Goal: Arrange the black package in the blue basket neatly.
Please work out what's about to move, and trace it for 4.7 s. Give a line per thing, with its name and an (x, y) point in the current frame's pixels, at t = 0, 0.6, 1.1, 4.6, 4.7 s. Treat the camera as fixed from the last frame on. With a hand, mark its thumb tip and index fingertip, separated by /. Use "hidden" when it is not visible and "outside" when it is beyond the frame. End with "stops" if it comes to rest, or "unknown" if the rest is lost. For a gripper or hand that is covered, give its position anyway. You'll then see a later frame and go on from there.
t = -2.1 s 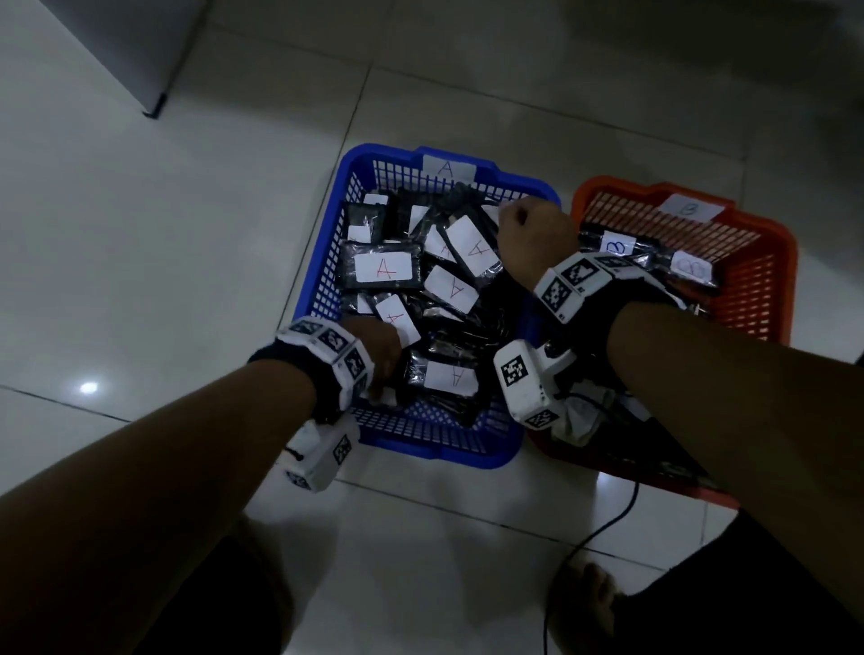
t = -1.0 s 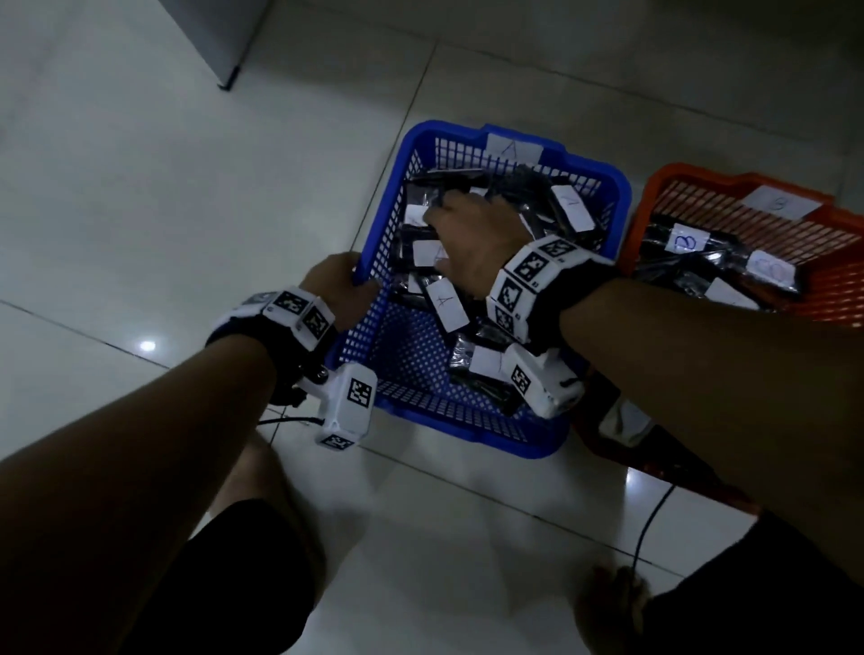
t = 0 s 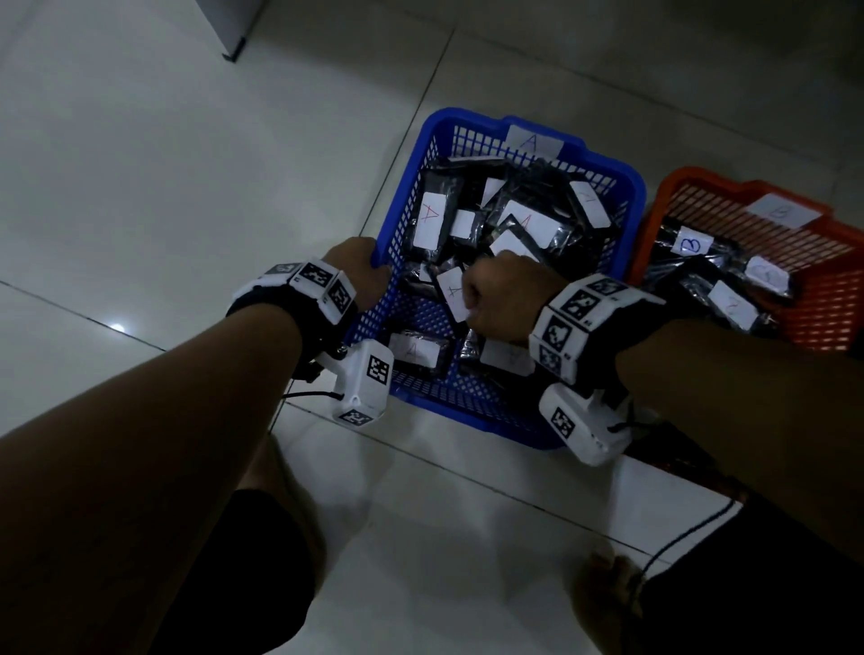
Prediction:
black package with red A label: (502, 357) (478, 361) hidden (500, 390) (500, 390)
left hand: (390, 259)/(375, 270) (389, 259)/(375, 268) (392, 255)/(375, 243) unknown
right hand: (475, 316)/(478, 305) (460, 352)/(468, 333) (433, 313)/(425, 306) (501, 332)/(508, 317) (513, 307)/(516, 278)

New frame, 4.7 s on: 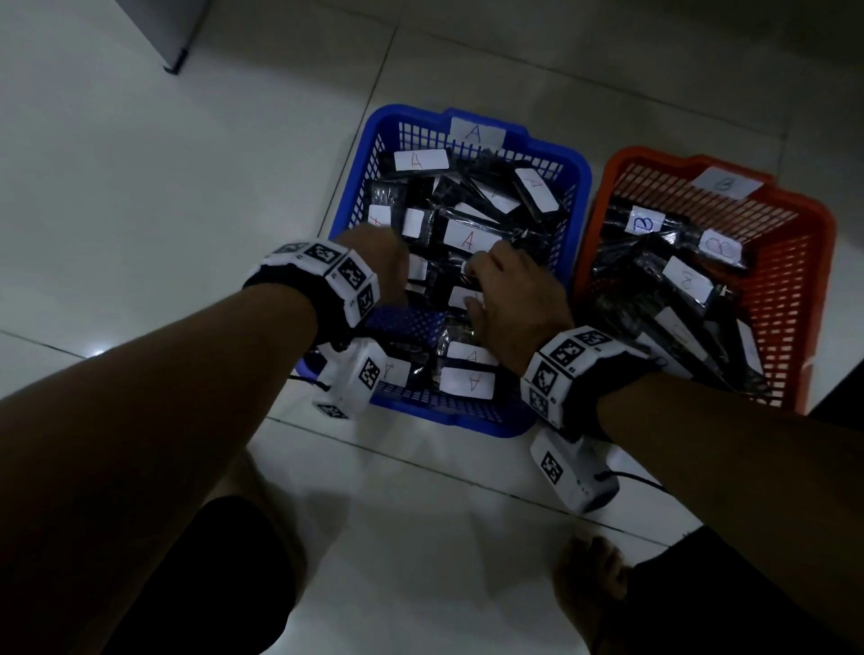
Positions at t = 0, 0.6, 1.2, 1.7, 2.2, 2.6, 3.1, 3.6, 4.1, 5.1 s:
black package with red A label: (382, 212) (385, 202) (388, 193) (415, 275) (398, 304) (391, 313) stops
black package with red A label: (470, 265) (470, 265) (470, 265) (463, 259) (463, 259) (447, 255) hidden hidden hidden hidden
left hand: (393, 292)/(389, 278) (397, 230)/(382, 176) (392, 211)/(367, 196) (415, 296)/(396, 273) (402, 330)/(414, 279) (397, 279)/(415, 273) (339, 231)/(335, 240) stops
right hand: (466, 299)/(468, 270) (473, 313)/(467, 303) (457, 329)/(477, 326) (474, 276)/(485, 248) (473, 287)/(484, 252) (452, 271)/(448, 259) (388, 287)/(362, 278) (386, 290)/(354, 283) (382, 287)/(355, 268) (391, 314)/(377, 276)

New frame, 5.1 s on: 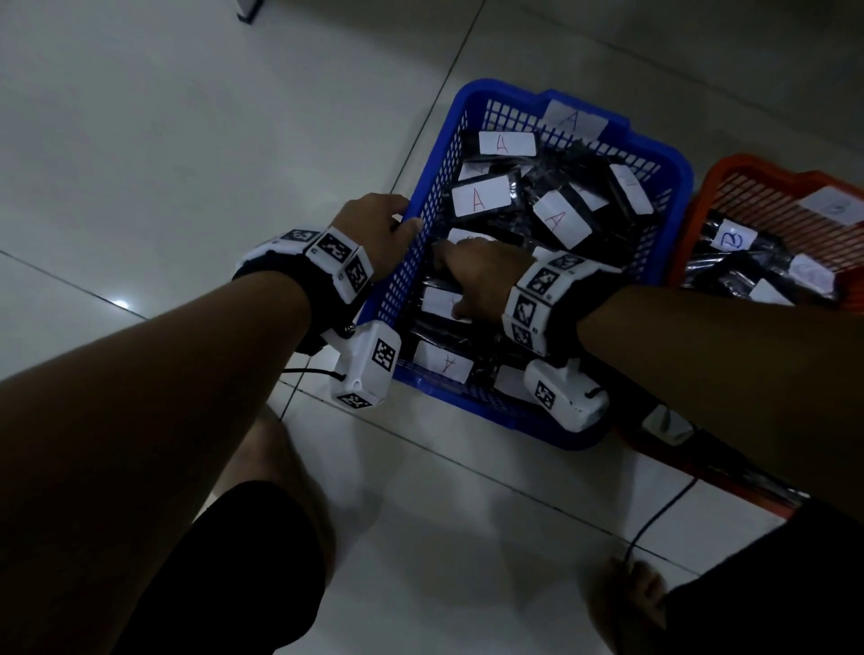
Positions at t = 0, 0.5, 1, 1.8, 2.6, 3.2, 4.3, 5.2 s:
black package with red A label: hidden (544, 270) (544, 270) (561, 269) (577, 286) (577, 286) hidden (553, 297)
black package with red A label: (482, 196) (482, 196) (482, 196) (482, 196) (482, 196) (506, 184) (471, 188) (496, 244)
left hand: (421, 212)/(412, 219) (422, 211)/(414, 215) (421, 211)/(410, 215) (472, 279)/(480, 254) (465, 326)/(462, 289) (497, 249)/(499, 223) (463, 222)/(479, 173) (485, 279)/(504, 221)
right hand: (454, 305)/(443, 263) (440, 351)/(436, 316) (437, 334)/(433, 321) (552, 299)/(554, 258) (561, 293)/(574, 242) (559, 312)/(562, 268) (501, 263)/(486, 243) (553, 314)/(546, 283)

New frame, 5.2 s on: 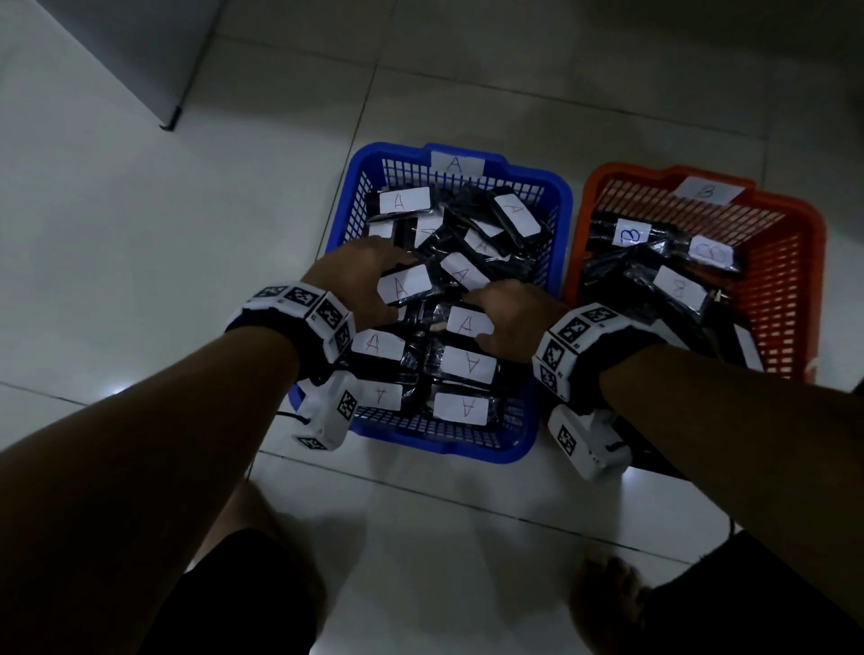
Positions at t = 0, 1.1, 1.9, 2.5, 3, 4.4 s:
black package with red A label: (517, 215) (517, 215) (508, 211) (499, 238) (463, 345) hidden
black package with red A label: (402, 201) (402, 201) (409, 192) (418, 199) (401, 256) hidden
black package with red A label: (406, 284) (396, 330) hidden hidden hidden hidden
black package with blue A label: hidden hidden hidden hidden (500, 213) (511, 257)
left hand: (402, 317)/(412, 261) (372, 350)/(390, 316) (443, 245)/(403, 207) (420, 216)/(415, 182) (404, 276)/(394, 257) (450, 225)/(449, 219)
right hand: (475, 336)/(467, 307) (478, 259)/(473, 240) (496, 230)/(509, 212) (491, 261)/(496, 214) (455, 370)/(442, 313) (514, 258)/(516, 243)

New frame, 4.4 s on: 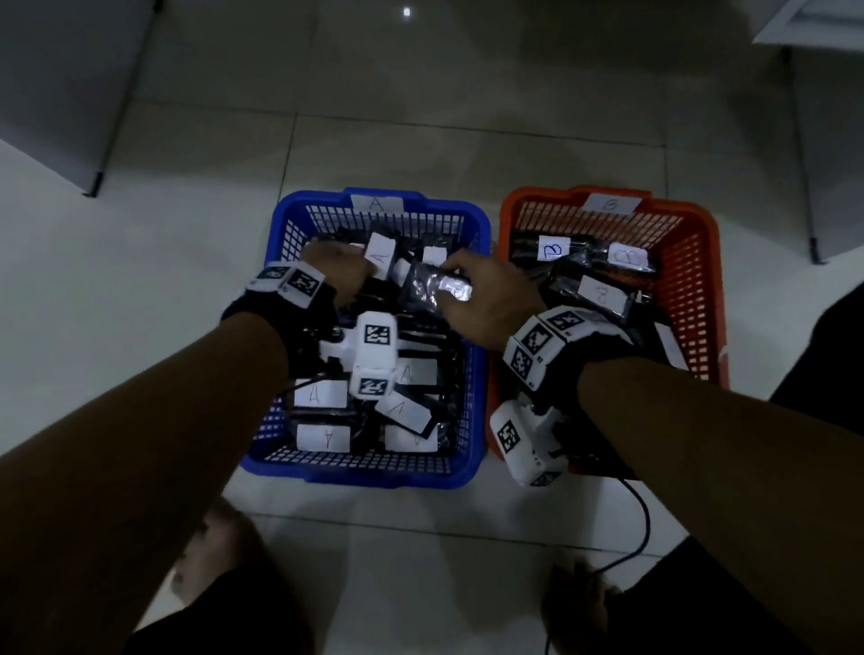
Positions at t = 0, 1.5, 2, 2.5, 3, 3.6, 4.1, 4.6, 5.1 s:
black package with blue A label: (437, 288) (404, 392) (404, 392) (404, 398) (406, 311) (408, 305) (406, 280) (411, 247) (426, 243)
black package with red A label: hidden hidden (317, 393) (342, 378) (347, 313) (341, 315) (337, 320) (355, 315) (431, 286)
left hand: (376, 263)/(377, 257) (273, 278)/(268, 282) (313, 289)/(306, 271) (355, 385)/(339, 367) (355, 323)/(332, 290) (347, 331)/(329, 294) (346, 341)/(327, 300) (364, 333)/(363, 282) (434, 301)/(447, 269)
right hand: (436, 290)/(438, 274) (409, 270)/(415, 254) (389, 344)/(390, 337) (408, 404)/(407, 377) (427, 309)/(404, 295) (418, 303)/(404, 283) (420, 279)/(405, 248) (418, 267)/(407, 228) (476, 263)/(488, 229)

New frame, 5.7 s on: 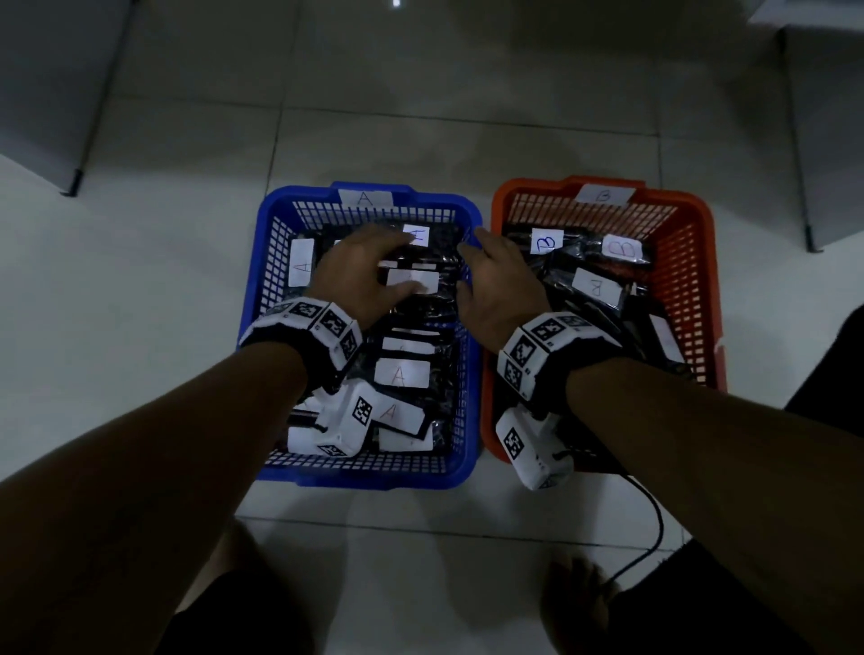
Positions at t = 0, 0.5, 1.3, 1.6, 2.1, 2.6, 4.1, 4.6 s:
black package with red A label: (398, 413) (398, 413) (403, 407) (420, 395) (410, 401) stops
left hand: (417, 289)/(409, 243) (363, 388)/(358, 371) (396, 439)/(383, 394) (408, 454)/(403, 411) (304, 391)/(310, 361) (252, 335)/(245, 324) (252, 336)/(250, 330) (255, 341)/(244, 321)
right hand: (463, 284)/(464, 241) (391, 392)/(397, 360) (398, 344)/(400, 328) (402, 345)/(400, 327) (406, 387)/(396, 381) (324, 363)/(330, 335) (325, 444)/(321, 409) (312, 381)/(317, 374)

